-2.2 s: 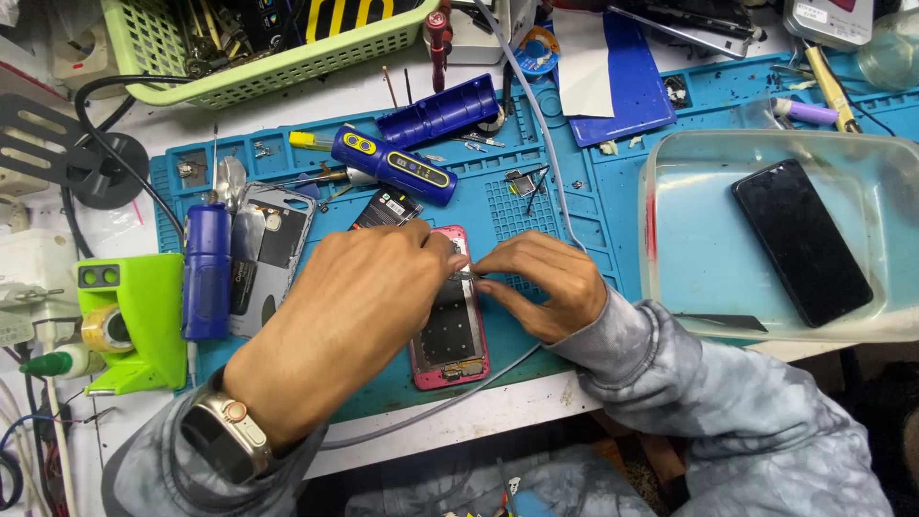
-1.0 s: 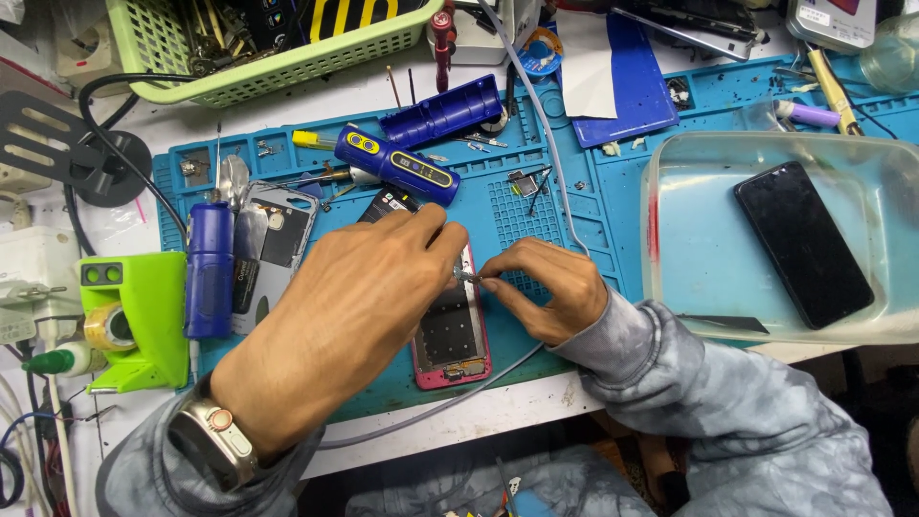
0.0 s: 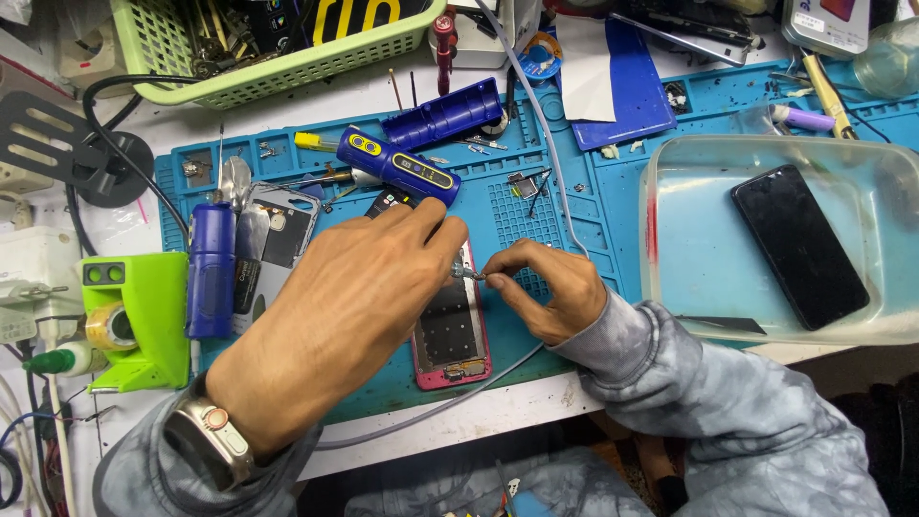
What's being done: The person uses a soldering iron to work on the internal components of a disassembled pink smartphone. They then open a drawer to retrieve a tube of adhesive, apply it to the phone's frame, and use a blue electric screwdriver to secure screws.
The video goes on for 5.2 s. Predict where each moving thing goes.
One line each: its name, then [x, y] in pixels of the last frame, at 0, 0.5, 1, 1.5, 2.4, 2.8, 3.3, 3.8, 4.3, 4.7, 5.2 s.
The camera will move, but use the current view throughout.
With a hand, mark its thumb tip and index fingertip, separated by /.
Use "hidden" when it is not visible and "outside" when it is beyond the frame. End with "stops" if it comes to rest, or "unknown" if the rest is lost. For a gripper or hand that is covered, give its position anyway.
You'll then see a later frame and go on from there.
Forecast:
small silver precision screwdriver: [459, 271] [454, 270] [456, 268] [461, 270] [472, 271] [443, 258] hidden hidden hidden hidden hidden
left hand: [407, 272]/[436, 269] [425, 278]/[427, 270] [412, 277]/[426, 274] [398, 277]/[433, 279] [457, 281]/[440, 281] [407, 277]/[453, 268] [406, 278]/[448, 261] [416, 232]/[423, 234] [457, 219]/[414, 220] [428, 229]/[424, 220] [472, 227]/[411, 206]
right hand: [492, 275]/[492, 271] [490, 277]/[497, 268] [487, 277]/[489, 267] [485, 278]/[492, 268] [489, 275]/[496, 268] [487, 277]/[496, 269] [478, 284]/[484, 253] [475, 290]/[469, 264] stops

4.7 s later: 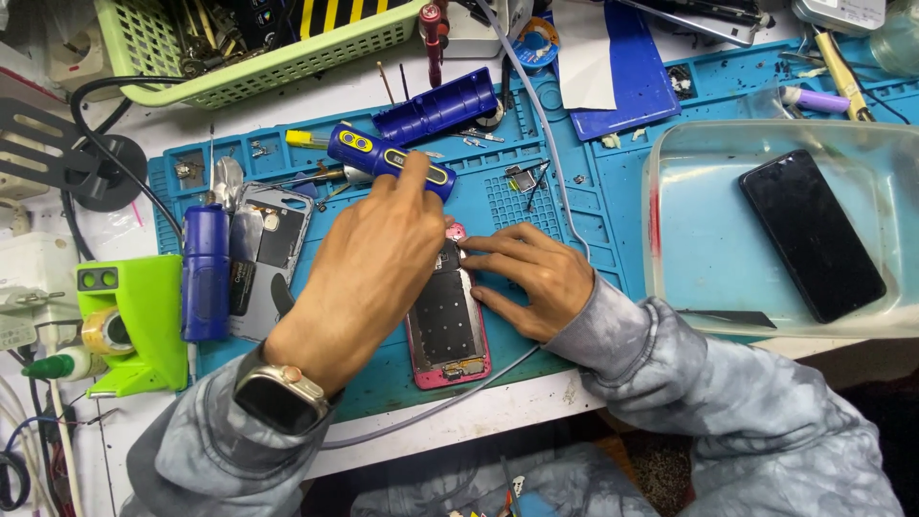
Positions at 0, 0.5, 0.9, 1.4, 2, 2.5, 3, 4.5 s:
small silver precision screwdriver: hidden hidden hidden hidden hidden [458, 264] hidden [447, 242]
left hand: [421, 226]/[417, 217] [466, 224]/[402, 203] [410, 236]/[430, 230] [408, 228]/[421, 229] [415, 226]/[409, 214] [458, 248]/[416, 256] [476, 260]/[425, 261] [458, 255]/[415, 241]
right hand: [471, 289]/[464, 261] [471, 288]/[463, 262] [470, 288]/[463, 264] [470, 288]/[463, 264] [469, 285]/[462, 249] [471, 281]/[472, 259] [482, 271]/[481, 264] [485, 263]/[487, 256]

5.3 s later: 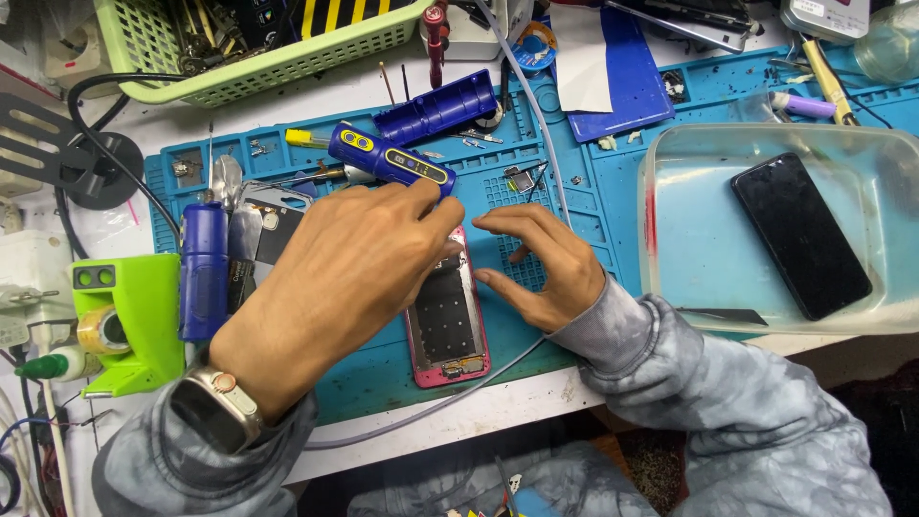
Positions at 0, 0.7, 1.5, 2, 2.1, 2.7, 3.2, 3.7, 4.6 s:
left hand: [456, 248]/[430, 234] [411, 232]/[453, 218] [475, 204]/[429, 204] [470, 200]/[425, 199] [468, 207]/[441, 210] [447, 226]/[461, 227] [452, 230]/[463, 233] [456, 219]/[458, 227] [424, 226]/[436, 211]
right hand: [475, 271]/[479, 223] [470, 280]/[472, 270] [470, 279]/[469, 268] [470, 278]/[467, 267] [470, 278]/[468, 269] [471, 278]/[472, 266] [472, 279]/[472, 260] [470, 278]/[470, 259] [472, 254]/[470, 209]

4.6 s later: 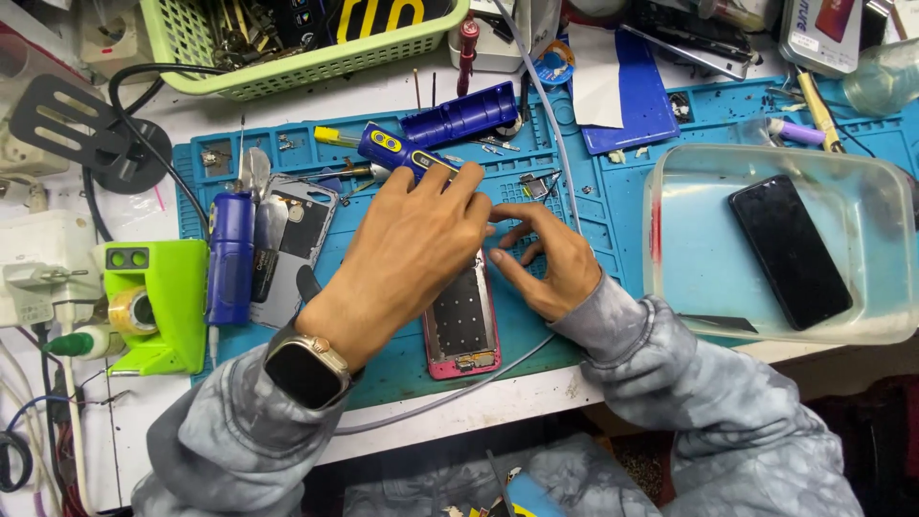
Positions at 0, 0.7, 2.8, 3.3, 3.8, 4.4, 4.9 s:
small silver precision screwdriver: hidden [425, 239] [440, 254] [439, 256] [438, 258] [409, 272] [409, 272]
left hand: [450, 225]/[464, 212] [418, 247]/[399, 246] [432, 262]/[417, 256] [431, 264]/[414, 259] [431, 266]/[413, 260] [434, 464]/[424, 440] [445, 485]/[448, 468]
right hand: [493, 253]/[494, 211] [448, 233]/[442, 229] unknown

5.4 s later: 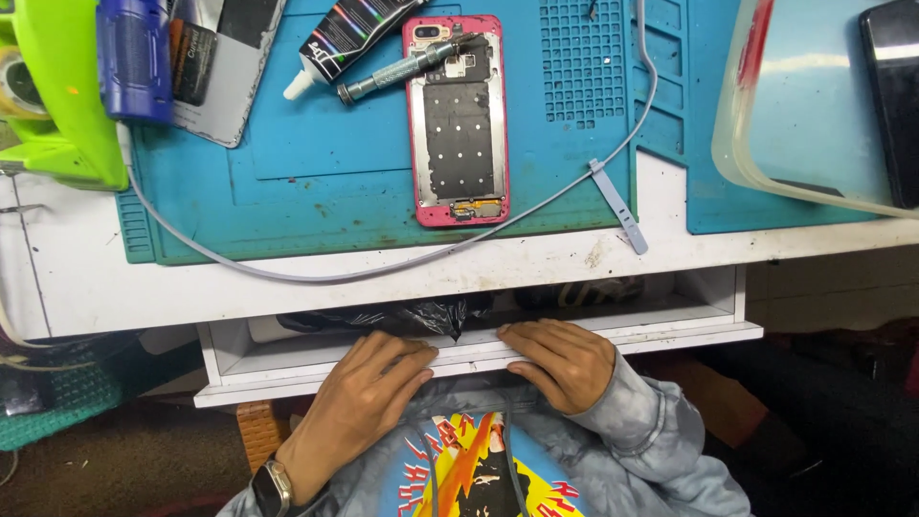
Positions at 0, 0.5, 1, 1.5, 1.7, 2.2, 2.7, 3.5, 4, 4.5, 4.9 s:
black plastic bag: [402, 317] [402, 317] [402, 317] [416, 325] [414, 328] [374, 336] [349, 339] [386, 325] [411, 328] [410, 327] [424, 330]
left hand: [429, 374]/[434, 355] [431, 390]/[437, 370] [428, 385]/[429, 351] [350, 332]/[326, 340] [323, 315]/[302, 327] [277, 336]/[264, 342] [311, 348]/[353, 325] [323, 335]/[338, 317] [365, 332]/[361, 326] [380, 331]/[371, 323] [389, 335]/[388, 315]
right hand: [510, 365]/[503, 337] [508, 380]/[503, 351] [507, 380]/[503, 352] [505, 382]/[502, 355] [504, 377]/[503, 343] [499, 325]/[491, 317] [560, 297]/[570, 295] [540, 311]/[553, 286] [512, 295]/[514, 273] [503, 281]/[516, 230] [493, 308]/[490, 291]

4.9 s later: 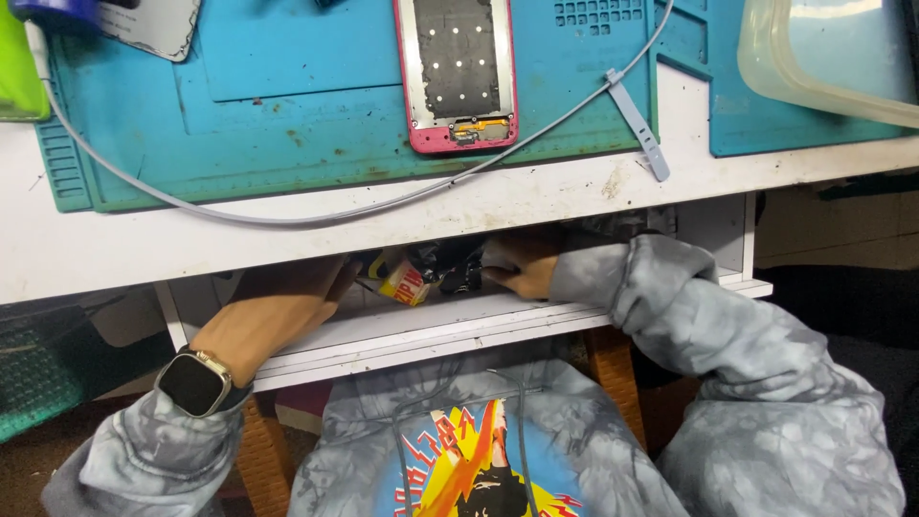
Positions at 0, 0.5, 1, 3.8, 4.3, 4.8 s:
black plastic bag: [431, 269] [456, 263] hidden hidden hidden hidden
left hand: [382, 297]/[379, 276] [413, 307]/[422, 291] [444, 303]/[498, 263] [419, 325]/[412, 308] outside outside
right hand: [489, 270]/[484, 253] [460, 329]/[460, 289] [460, 313]/[492, 301] [525, 345]/[485, 331] outside outside

